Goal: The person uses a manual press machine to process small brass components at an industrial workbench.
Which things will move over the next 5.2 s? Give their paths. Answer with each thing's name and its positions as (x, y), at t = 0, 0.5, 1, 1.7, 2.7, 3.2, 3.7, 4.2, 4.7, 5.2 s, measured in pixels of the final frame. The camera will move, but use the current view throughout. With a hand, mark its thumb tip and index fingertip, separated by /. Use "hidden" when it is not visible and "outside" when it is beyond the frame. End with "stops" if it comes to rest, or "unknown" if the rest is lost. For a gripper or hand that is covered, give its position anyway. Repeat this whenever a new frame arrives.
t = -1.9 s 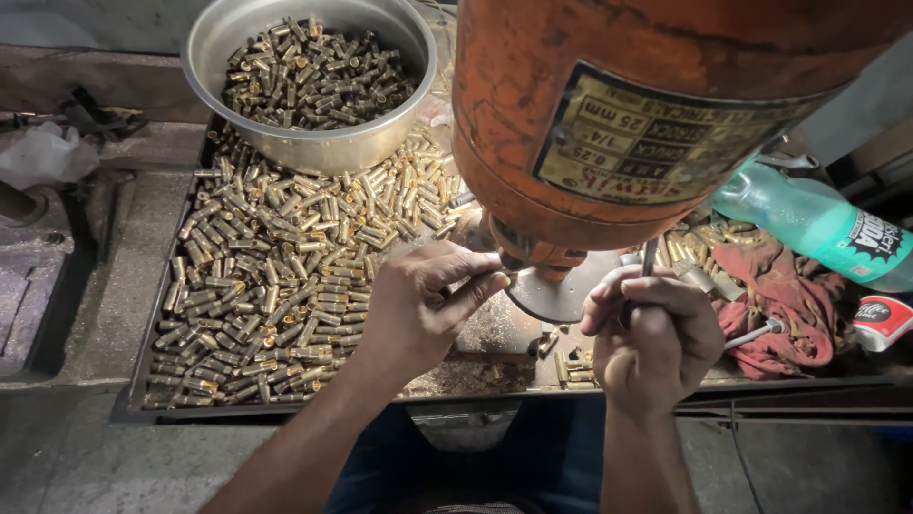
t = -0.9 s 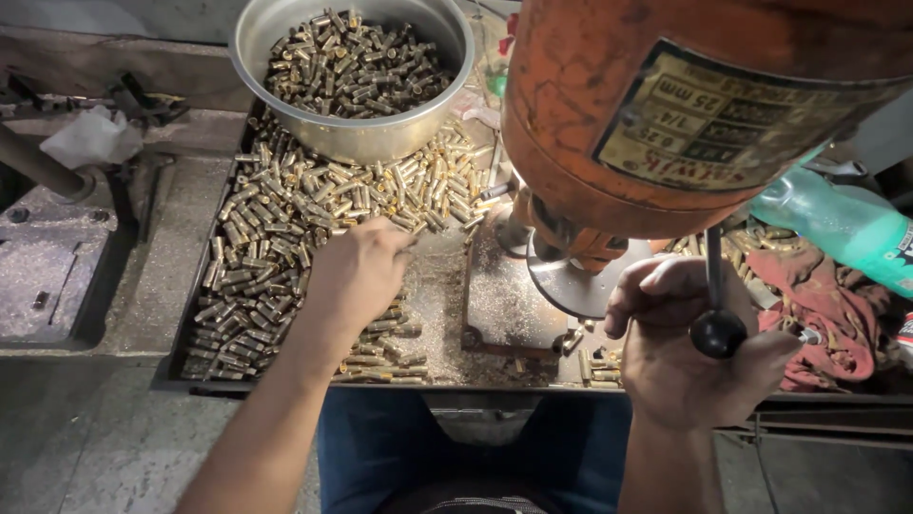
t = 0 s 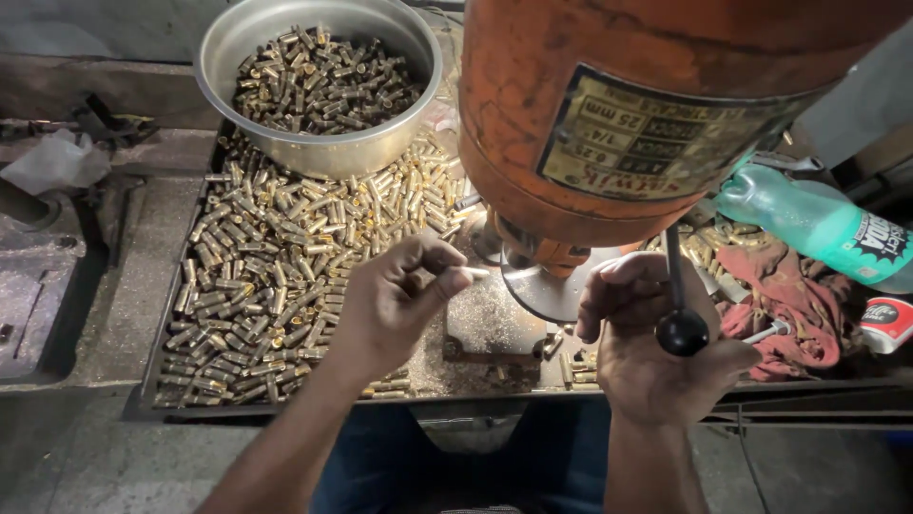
press feed lever with black ball knob: (680, 318) (671, 321) (644, 310) (669, 326) (678, 322) (681, 324) (674, 321) (655, 314) (639, 300) (679, 323)
small brass component: (476, 271) (503, 276) (503, 287) (494, 282) hidden hidden hidden hidden hidden hidden
small brass component: hidden hidden hidden hidden hidden (428, 251) (494, 274) (506, 281) (506, 283) hidden
left hand: (465, 280)/(460, 271) (500, 285)/(495, 265) (498, 293)/(491, 274) (492, 293)/(494, 275) (382, 245)/(390, 247) (411, 257)/(411, 252) (493, 288)/(489, 268) (500, 288)/(496, 265) (499, 289)/(494, 270) (418, 225)/(425, 223)
right hand: (764, 361)/(622, 280) (755, 337)/(619, 262) (631, 312)/(617, 255) (753, 390)/(614, 265) (760, 372)/(615, 237) (775, 379)/(613, 237) (778, 380)/(606, 232) (659, 321)/(620, 263) (621, 295)/(616, 243) (781, 386)/(614, 233)

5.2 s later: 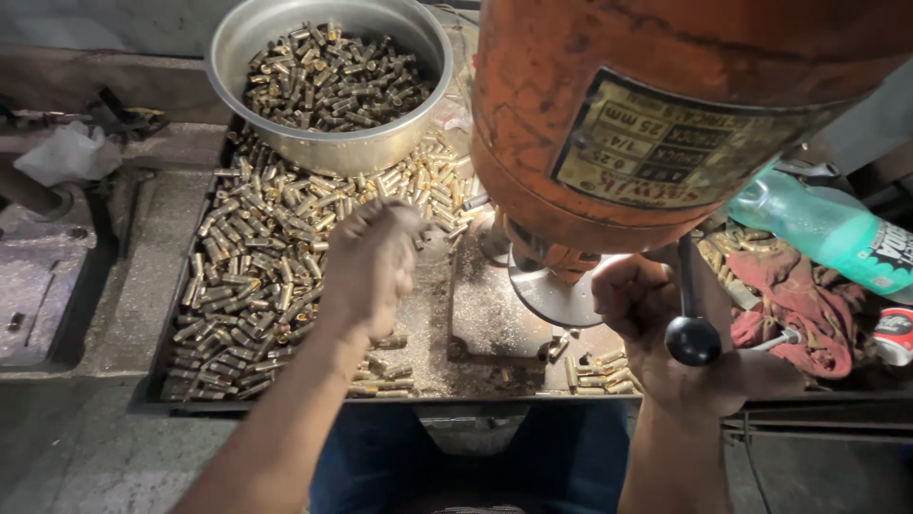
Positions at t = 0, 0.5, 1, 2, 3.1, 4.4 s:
press feed lever with black ball knob: (690, 326) (688, 325) (684, 325) (659, 316) (683, 326) (688, 321)
small brass component: hidden hidden (453, 236) (511, 280) (506, 278) hidden
left hand: (426, 221)/(433, 219) (403, 236)/(414, 237) (445, 248)/(444, 236) (500, 288)/(499, 266) (495, 289)/(501, 269) (490, 281)/(498, 259)
right hand: (797, 392)/(625, 233) (787, 386)/(627, 245) (787, 384)/(629, 231) (673, 324)/(626, 264) (768, 399)/(625, 239) (782, 379)/(623, 260)

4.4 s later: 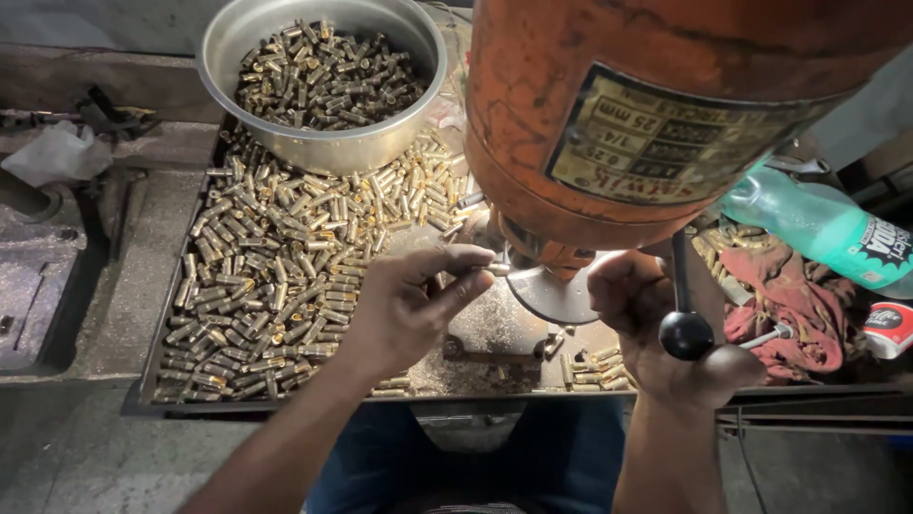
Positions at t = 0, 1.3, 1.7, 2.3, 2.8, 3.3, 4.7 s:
small brass component: hidden hidden hidden hidden (474, 257) (509, 273) hidden
left hand: (487, 281)/(494, 259) (503, 284)/(502, 265) (433, 207)/(434, 213) (410, 222)/(423, 233) (465, 264)/(469, 253) (506, 282)/(499, 263) (415, 201)/(420, 205)
right hand: (780, 379)/(620, 259) (779, 389)/(637, 230) (794, 383)/(630, 221) (796, 376)/(633, 239) (787, 379)/(632, 233) stops

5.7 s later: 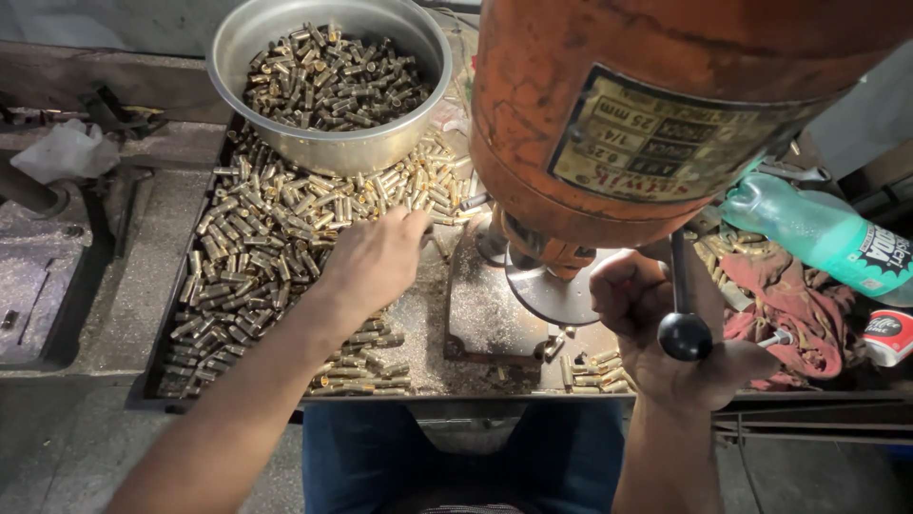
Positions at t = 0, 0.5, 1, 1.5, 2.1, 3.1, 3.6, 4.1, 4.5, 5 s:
press feed lever with black ball knob: (682, 323) (680, 320) (655, 309) (659, 306) (682, 321) (679, 319) (656, 309) (644, 294) (681, 319) (680, 316)
small brass component: (428, 228) (504, 269) (511, 277) (512, 277) hidden hidden hidden hidden hidden hidden
left hand: (394, 235)/(403, 234) (497, 283)/(500, 264) (507, 284)/(505, 263) (507, 286)/(508, 265) (423, 204)/(430, 214) (495, 281)/(496, 258) (505, 283)/(504, 260) (504, 285)/(505, 262) (471, 263)/(473, 241) (397, 231)/(392, 223)
right hand: (778, 374)/(630, 240) (782, 382)/(634, 212) (656, 316)/(627, 245) (638, 305)/(630, 237) (781, 379)/(631, 218) (773, 390)/(629, 225) (668, 319)/(627, 236) (632, 300)/(630, 231) (794, 369)/(642, 214) (783, 361)/(643, 217)

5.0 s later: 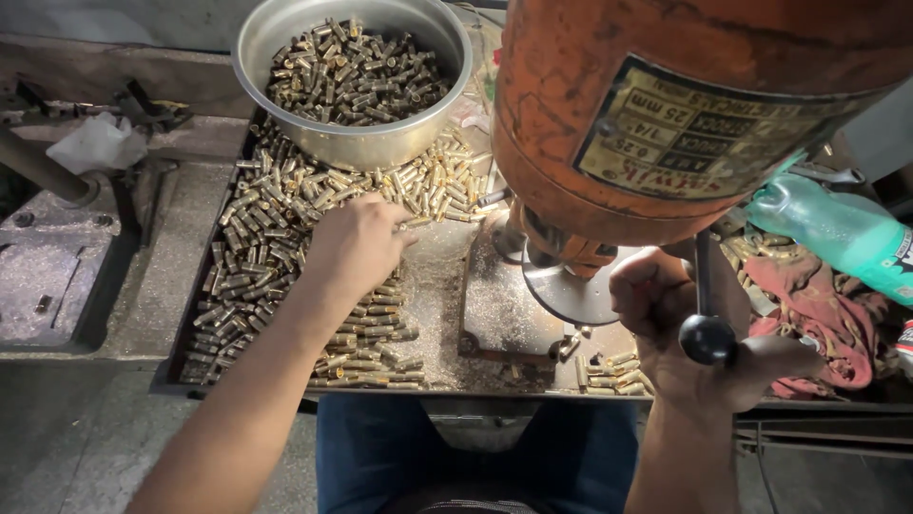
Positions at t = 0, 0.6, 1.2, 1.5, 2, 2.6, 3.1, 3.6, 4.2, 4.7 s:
press feed lever with black ball knob: (706, 324) (707, 328) (705, 326) (683, 315) (669, 299) (712, 327) (714, 318) (724, 329) (720, 315) (729, 335)
small brass component: (414, 224) (471, 245) (530, 271) (532, 274) (533, 275) hidden hidden hidden hidden hidden
left hand: (415, 231)/(411, 223) (468, 252)/(469, 235) (524, 282)/(522, 261) (526, 282)/(523, 261) (527, 283)/(525, 264) (465, 179)/(456, 186) (410, 81)/(419, 70) (351, 101)/(395, 87) (354, 195)/(349, 181) (351, 245)/(344, 243)
right hand: (819, 376)/(668, 221) (819, 380)/(653, 229) (811, 394)/(657, 216) (707, 326)/(647, 256) (654, 300)/(658, 225) (835, 380)/(658, 227) (839, 367)/(656, 227) (838, 372)/(668, 230) (793, 366)/(734, 336) (790, 389)/(713, 330)

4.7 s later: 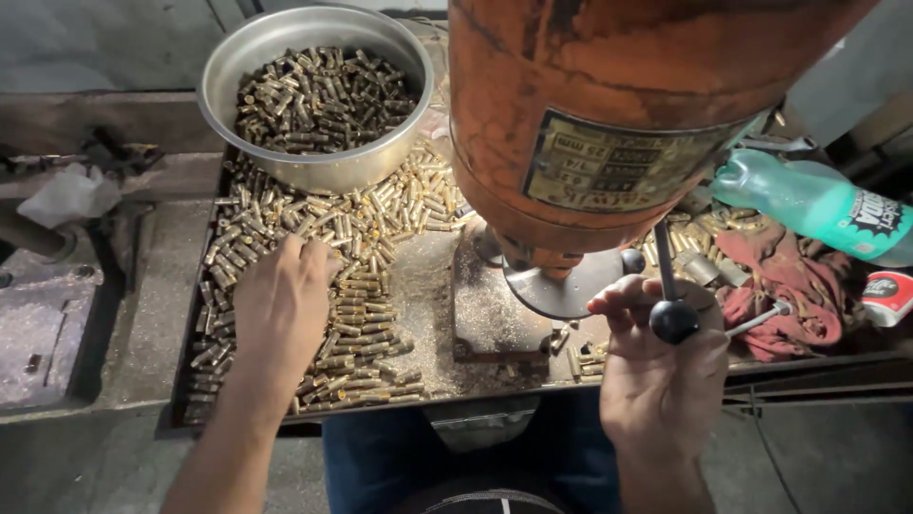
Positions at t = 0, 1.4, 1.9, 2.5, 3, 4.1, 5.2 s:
press feed lever with black ball knob: (672, 307) (634, 303) (619, 291) (668, 304) (660, 305) (630, 299) (662, 303)
small brass component: hidden hidden hidden hidden (413, 323) (503, 280) hidden
left hand: (324, 264)/(317, 262) (502, 291)/(492, 269) (500, 290)/(492, 271) (367, 264)/(373, 269) (426, 333)/(416, 319) (496, 286)/(491, 268) (443, 269)/(443, 255)
right hand: (725, 348)/(660, 304) (658, 315)/(652, 272) (635, 299)/(631, 267) (727, 352)/(608, 271) (719, 352)/(611, 261) (652, 302)/(616, 253) (723, 339)/(611, 254)

